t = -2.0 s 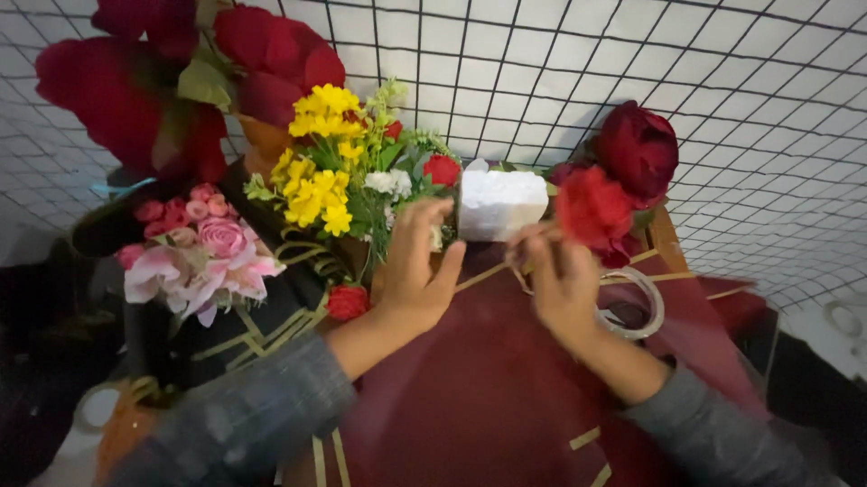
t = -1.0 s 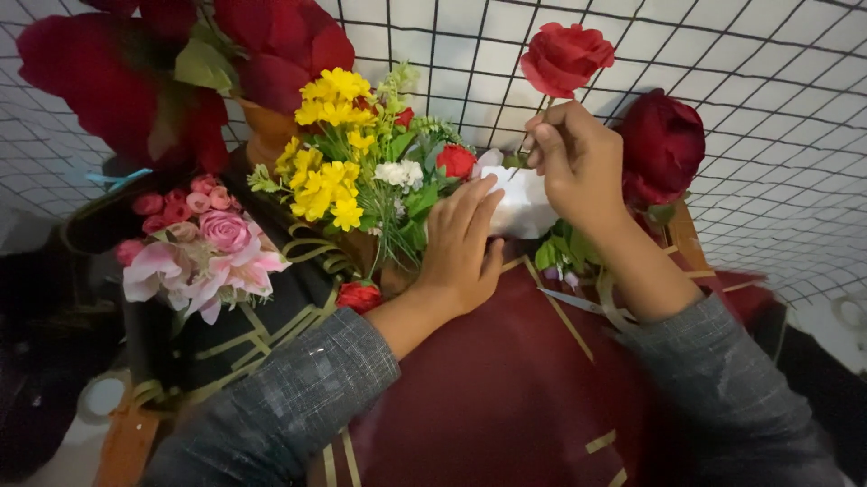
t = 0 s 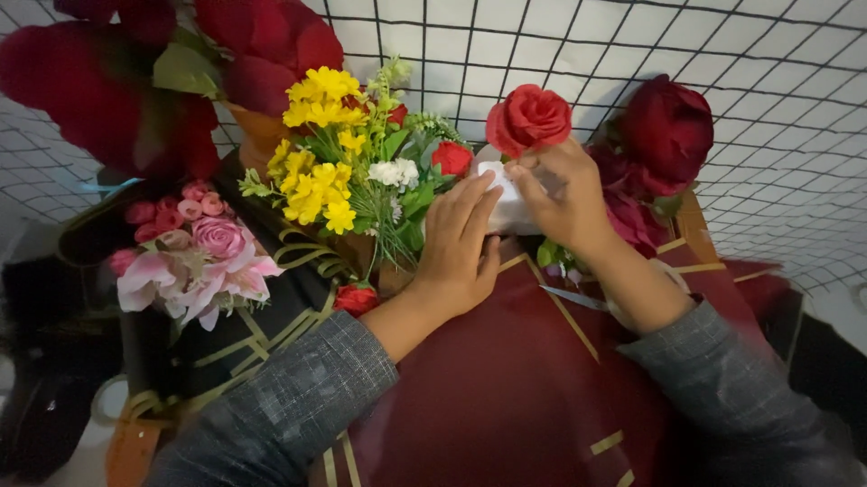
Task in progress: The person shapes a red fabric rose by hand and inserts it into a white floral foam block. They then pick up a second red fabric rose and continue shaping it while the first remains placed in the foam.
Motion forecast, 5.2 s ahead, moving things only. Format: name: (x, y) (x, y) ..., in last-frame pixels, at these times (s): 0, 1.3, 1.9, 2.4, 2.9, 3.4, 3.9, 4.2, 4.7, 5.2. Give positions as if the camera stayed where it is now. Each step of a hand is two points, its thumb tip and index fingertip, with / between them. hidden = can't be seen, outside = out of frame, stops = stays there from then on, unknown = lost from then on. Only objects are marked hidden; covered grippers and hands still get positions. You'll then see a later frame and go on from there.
red fabric rose: (528, 120) (532, 140) (538, 138) (521, 132) stops
red fabric rose: (451, 158) (451, 158) (451, 158) (451, 158) (467, 160) (463, 115) (419, 136) (441, 154) (464, 155) (480, 158)
green artificial leaf sprig: hidden hidden hidden hidden hidden (469, 186) (446, 230) (455, 236) (476, 218) (504, 215)
left hand: (495, 230)/(502, 186) (499, 232)/(505, 186) (500, 236)/(506, 185) (495, 232)/(508, 180) (449, 189)/(451, 143) (459, 153)/(463, 119) (419, 174)/(433, 166) (442, 188)/(452, 188) (467, 175)/(468, 151) (491, 185)/(486, 153)
right hand: (512, 165)/(516, 169) (508, 168)/(513, 157) (533, 163)/(530, 150) (522, 165)/(550, 143) (527, 228)/(519, 228) (524, 250)/(493, 222) (466, 271)/(454, 261) (465, 245)/(439, 235) (482, 229)/(487, 191) (478, 206)/(483, 198)

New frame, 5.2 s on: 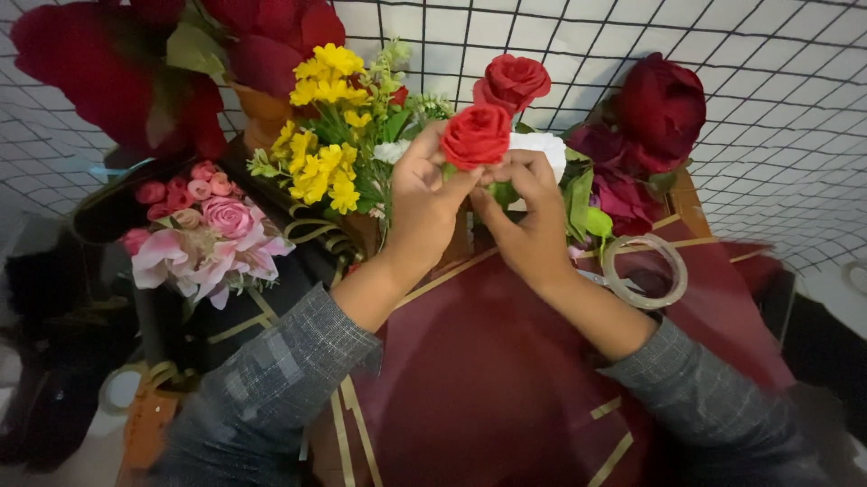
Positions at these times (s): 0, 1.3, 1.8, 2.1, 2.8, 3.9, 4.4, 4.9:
red fabric rose: (477, 137) (479, 144) (483, 160) (481, 182) (471, 193) (476, 201) (480, 200) (479, 207)
green artificial leaf sprig: (501, 193) (582, 152) stops
left hand: (488, 162)/(483, 129) (481, 159)/(480, 136) (473, 166)/(482, 150) (471, 181)/(485, 171) (458, 192)/(472, 188) (481, 199)/(483, 193) (479, 203)/(486, 199) (479, 211)/(488, 200)
right hand: (475, 186)/(480, 177) (624, 154)/(602, 163) (559, 180)/(542, 188) (525, 185)/(500, 180) (488, 206)/(473, 175) (493, 195)/(475, 182) (483, 207)/(477, 183) (483, 209)/(476, 188)

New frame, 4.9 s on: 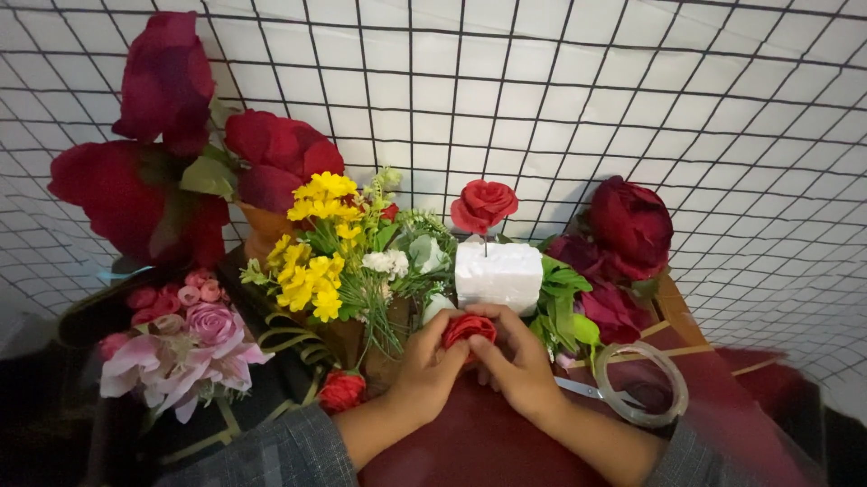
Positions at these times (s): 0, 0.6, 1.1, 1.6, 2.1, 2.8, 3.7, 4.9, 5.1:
left hand: (469, 338)/(479, 327) (458, 323)/(476, 327) (459, 325)/(474, 327) (457, 340)/(477, 333) (459, 323)/(474, 332) (463, 335)/(474, 322) (458, 349)/(467, 327) (461, 346)/(472, 321) (462, 329)/(473, 325)
right hand: (472, 336)/(466, 314) (479, 336)/(466, 315) (479, 341)/(468, 317) (480, 334)/(466, 315) (481, 330)/(467, 318) (477, 334)/(477, 323) (479, 339)/(474, 329) (487, 325)/(475, 332) (477, 340)/(473, 330)

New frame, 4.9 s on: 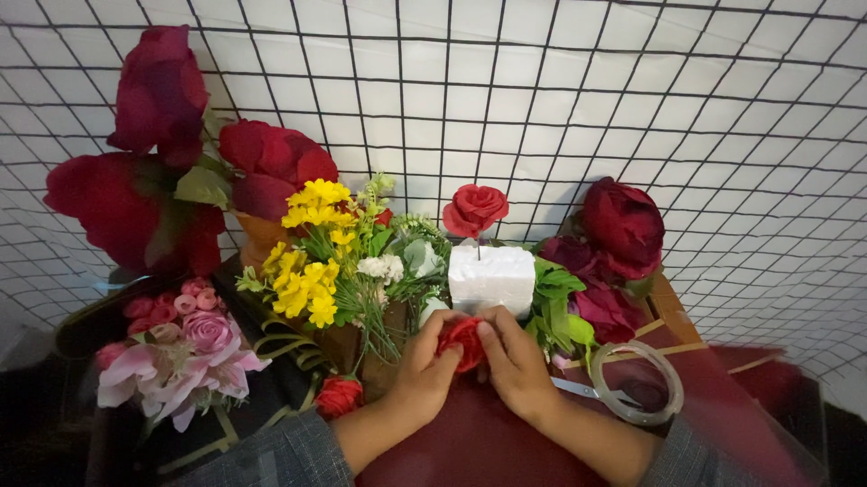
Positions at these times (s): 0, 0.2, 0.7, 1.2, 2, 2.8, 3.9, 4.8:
left hand: (456, 347)/(467, 323) (457, 330)/(468, 327) (459, 328)/(472, 333) (457, 327)/(451, 328) (448, 321)/(452, 339) stops
right hand: (481, 326)/(470, 333) (471, 341)/(468, 331) (480, 324)/(480, 344) (480, 323)/(485, 348) (466, 337)/(478, 340) (471, 334)/(476, 343) (471, 338)/(474, 339) (474, 329)/(476, 343)

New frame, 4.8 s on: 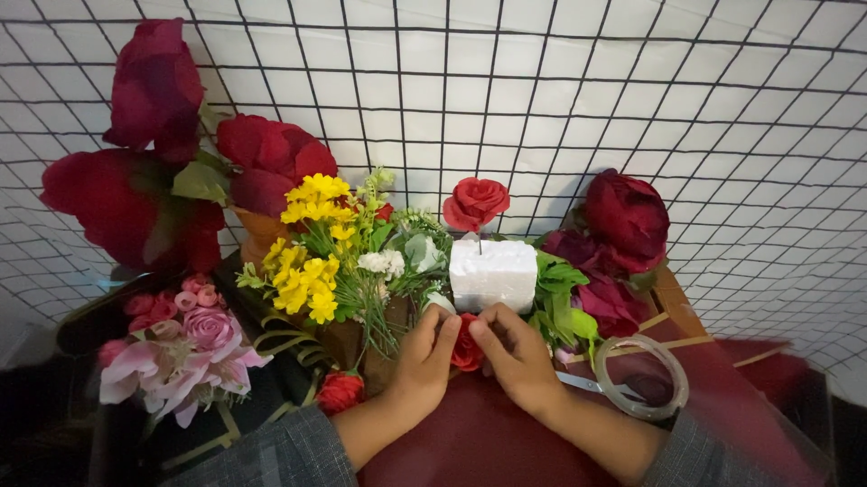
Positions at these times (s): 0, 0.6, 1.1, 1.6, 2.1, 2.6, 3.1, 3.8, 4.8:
left hand: (455, 320)/(453, 338) (453, 319)/(453, 340) (473, 342)/(458, 324) (462, 330)/(465, 328) (464, 324)/(463, 340) (457, 319)/(456, 343) stops
right hand: (475, 325)/(478, 339) (475, 326)/(478, 340) (481, 319)/(483, 336) (476, 327)/(482, 336) (473, 341)/(474, 333) (476, 329)/(474, 324) (484, 323)/(473, 321) (490, 323)/(481, 317) (473, 329)/(476, 335)

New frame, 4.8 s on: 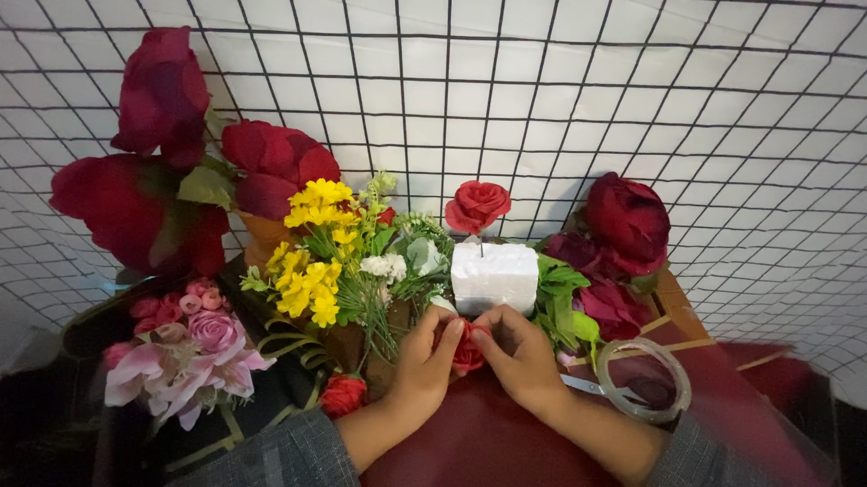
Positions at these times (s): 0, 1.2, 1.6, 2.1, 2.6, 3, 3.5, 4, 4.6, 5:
right hand: (474, 331)/(477, 338) (479, 325)/(470, 317) stops

